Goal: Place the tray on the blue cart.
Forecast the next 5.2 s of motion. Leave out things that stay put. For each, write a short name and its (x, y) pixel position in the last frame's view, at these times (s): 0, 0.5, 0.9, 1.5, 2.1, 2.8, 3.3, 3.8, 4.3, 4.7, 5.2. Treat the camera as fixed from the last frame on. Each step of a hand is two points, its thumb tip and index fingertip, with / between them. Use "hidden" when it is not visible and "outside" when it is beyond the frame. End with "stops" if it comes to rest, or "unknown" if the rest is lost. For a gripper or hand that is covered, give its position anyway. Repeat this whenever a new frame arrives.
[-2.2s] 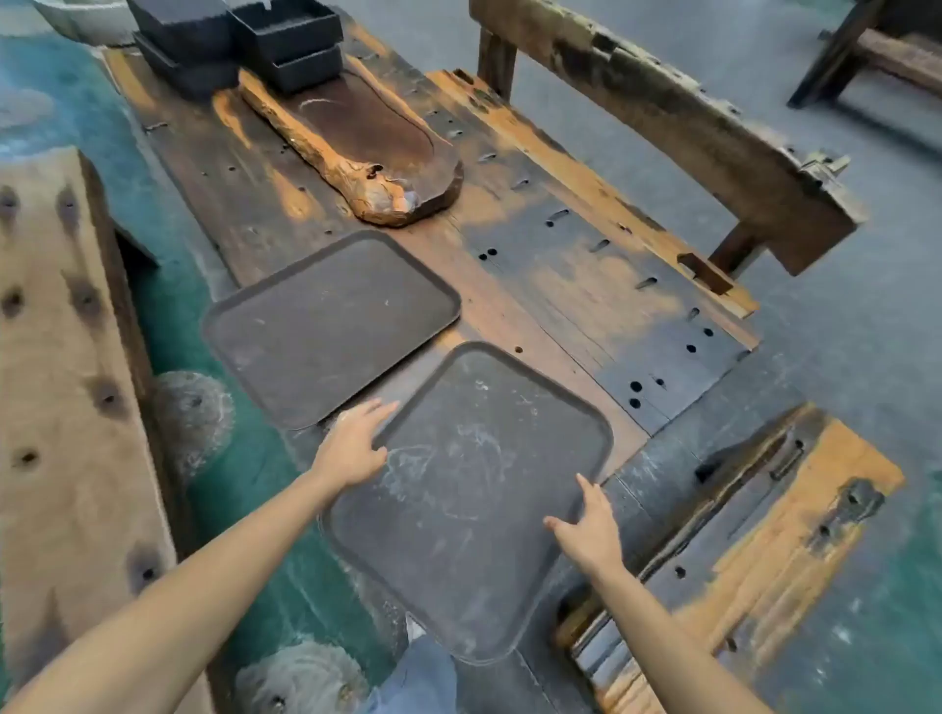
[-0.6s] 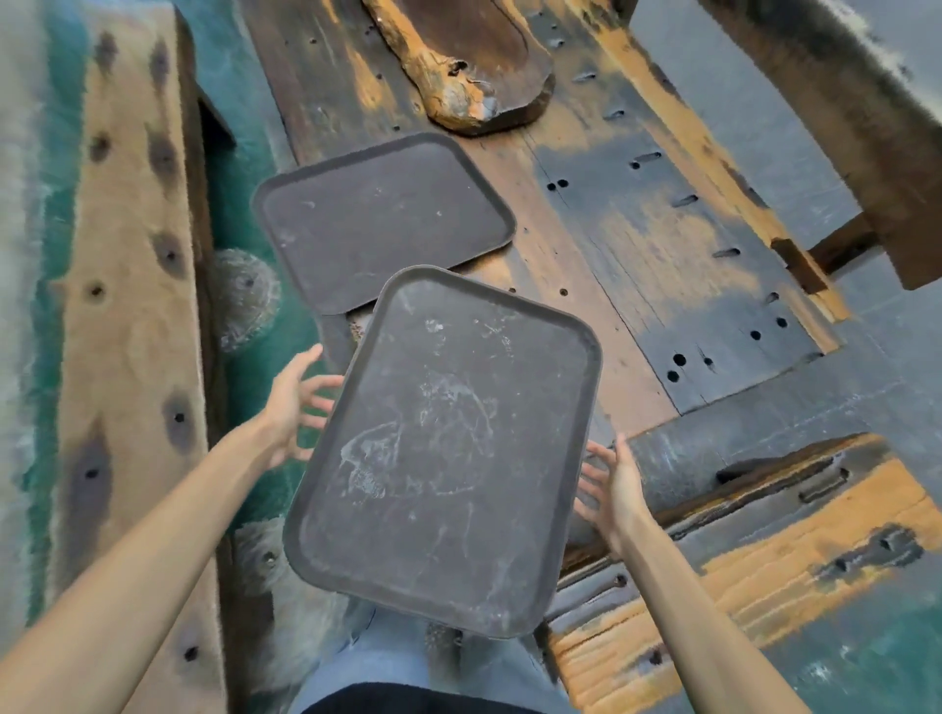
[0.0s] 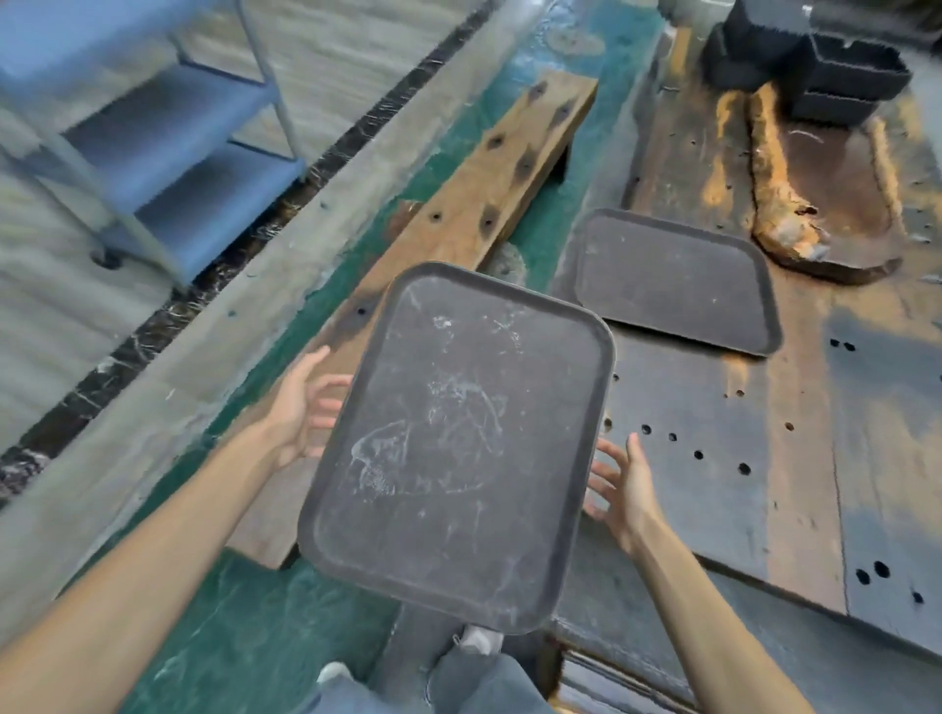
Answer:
dark tray with white scuff marks: (464, 439) (132, 537) outside outside outside (24, 100) (67, 2) outside outside outside outside
left hand: (329, 350)/(361, 386) outside outside outside outside outside outside outside outside outside outside
right hand: (628, 438)/(588, 450) (328, 454)/(305, 475) (89, 474)/(50, 493) (13, 309)/outside (71, 213)/(61, 224) (141, 86)/(141, 103) outside outside outside outside outside/(50, 11)

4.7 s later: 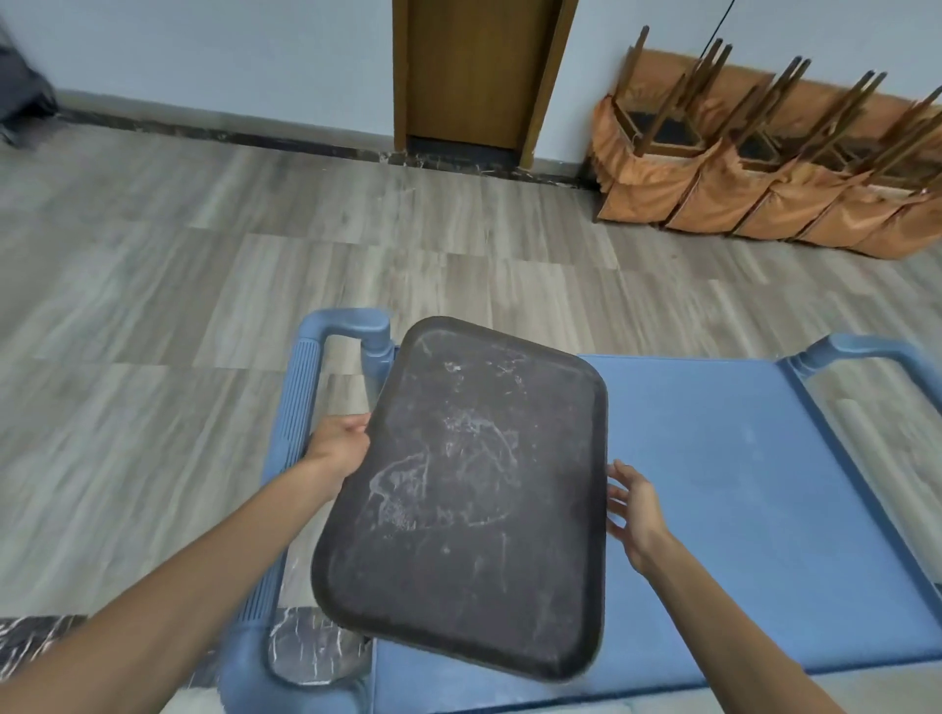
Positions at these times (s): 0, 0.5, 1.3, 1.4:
dark tray with white scuff marks: (471, 483) (470, 484) (480, 503) (480, 503)
left hand: (358, 438)/(372, 416) (354, 454)/(364, 426) (378, 508)/(361, 428) (307, 542)/(293, 451)
right hand: (616, 469)/(590, 472) (635, 468)/(591, 471) (503, 441)/(494, 414) (427, 461)/(427, 419)

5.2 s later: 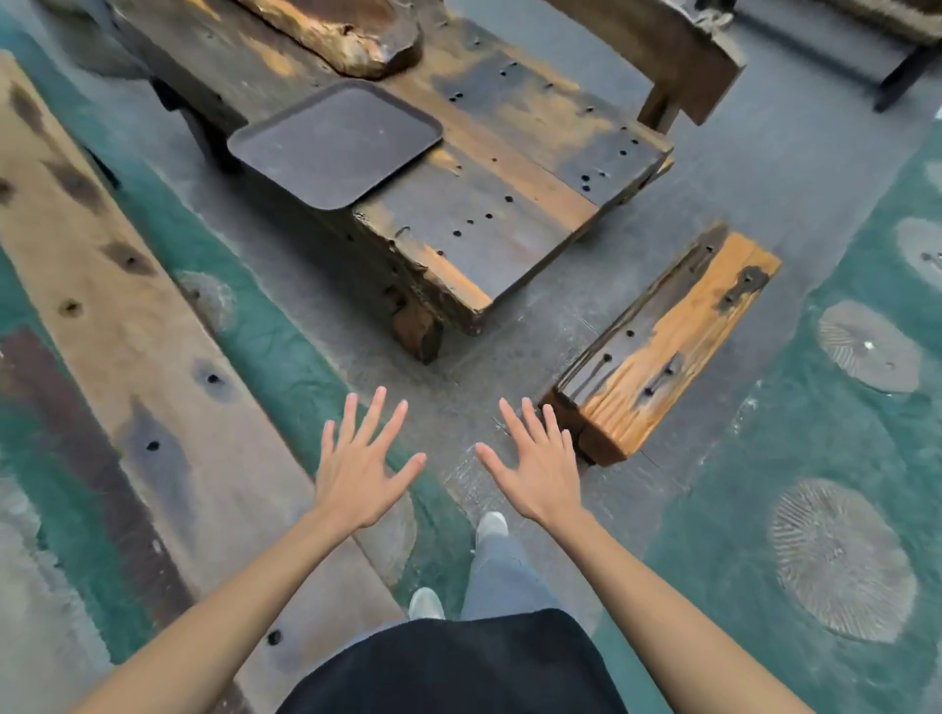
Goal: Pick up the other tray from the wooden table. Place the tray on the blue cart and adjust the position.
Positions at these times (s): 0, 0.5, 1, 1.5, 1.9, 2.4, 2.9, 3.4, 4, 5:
plain dark brown tray: (337, 141) (337, 141) (337, 141) (340, 138) (339, 146) (374, 141) (452, 203) (547, 361) (676, 656) outside
left hand: (419, 457)/(400, 404) (391, 241)/(369, 215) (335, 161)/(317, 123) (286, 112)/(285, 92) (285, 116)/(294, 110) (337, 74)/(335, 94) (442, 111)/(434, 146) (601, 246)/(575, 284) (856, 577)/(778, 588) unknown
right hand: (480, 445)/(505, 400) (424, 240)/(437, 217) (397, 167)/(415, 162) (382, 159)/(408, 173) (383, 177)/(405, 174) (417, 189)/(433, 182) (522, 281)/(500, 274) (572, 516)/(563, 486) outside outside

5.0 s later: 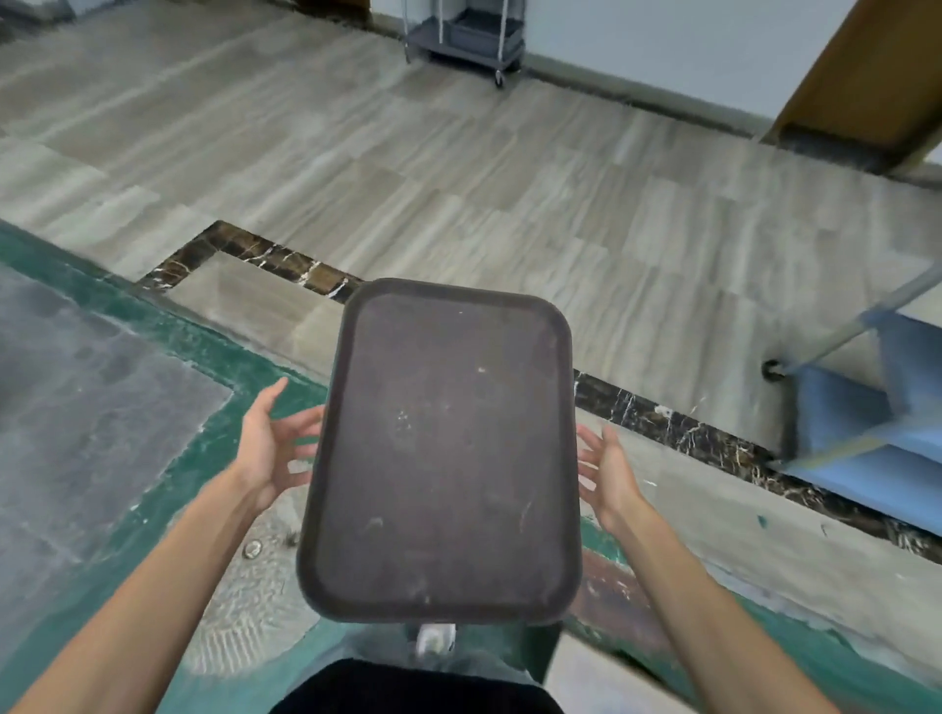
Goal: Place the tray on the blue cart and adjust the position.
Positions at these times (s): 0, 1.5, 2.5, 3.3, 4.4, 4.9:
plain dark brown tray: (445, 445) outside outside outside outside outside
left hand: (291, 383)/(342, 412) outside outside outside outside outside
right hand: (603, 430)/(569, 432) outside outside outside outside outside

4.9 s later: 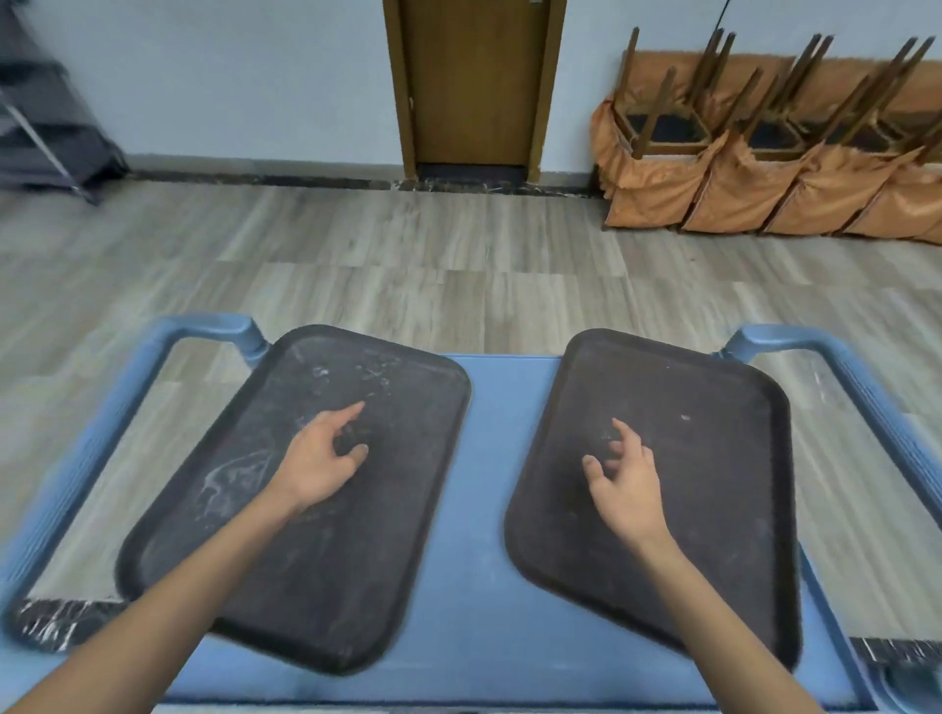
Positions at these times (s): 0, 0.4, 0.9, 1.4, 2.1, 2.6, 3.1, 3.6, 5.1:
dark tray with white scuff marks: (309, 478) (323, 484) (325, 487) (357, 495) (351, 496) (354, 504) (351, 503) stops
plain dark brown tray: (662, 483) (662, 483) (662, 483) (662, 483) (662, 483) (662, 483) (662, 483) (662, 483) (632, 508)
left hand: (363, 451)/(360, 405) (188, 495)/(174, 456) (159, 523)/(171, 496) (189, 581)/(193, 553) outside/(319, 664) outside/(315, 691) outside/(311, 701) (412, 600)/(424, 553) (501, 546)/(509, 526)
right hand: (589, 461)/(614, 423) (440, 496)/(458, 463) (436, 550)/(440, 498) (477, 534)/(480, 493) (350, 678)/(358, 610) outside/(337, 694) outside/(334, 692) (535, 654)/(556, 595) (763, 525)/(753, 497)

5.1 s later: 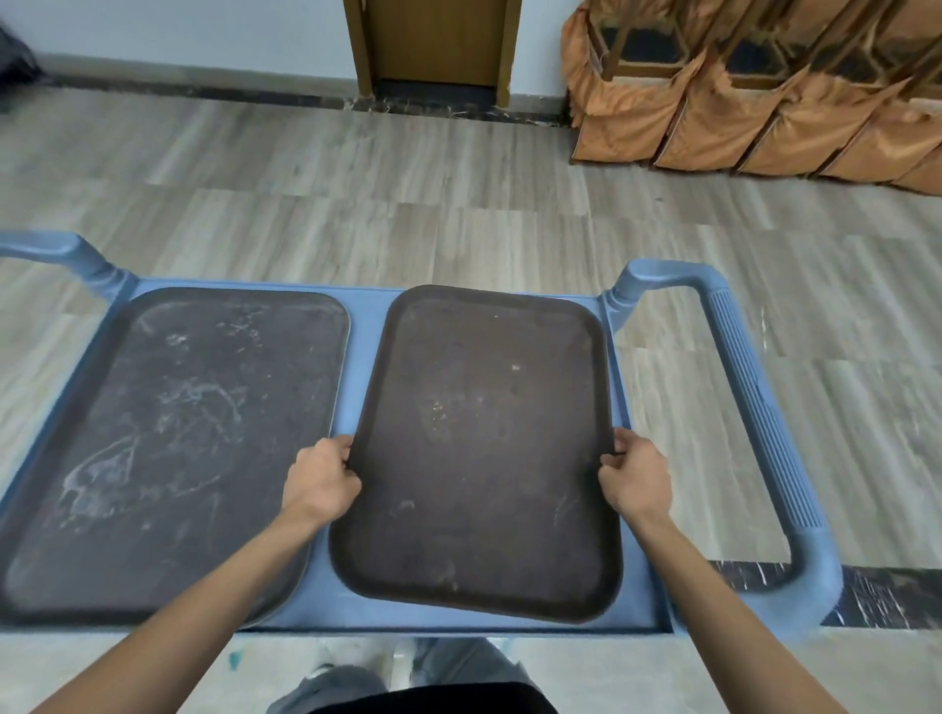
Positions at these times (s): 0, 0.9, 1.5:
plain dark brown tray: (481, 445) (478, 473) (474, 497)
left hand: (337, 481)/(355, 462) (418, 642)/(427, 609) (417, 667)/(429, 603)
right hand: (613, 463)/(613, 436) (478, 646)/(462, 612) (475, 653)/(465, 609)

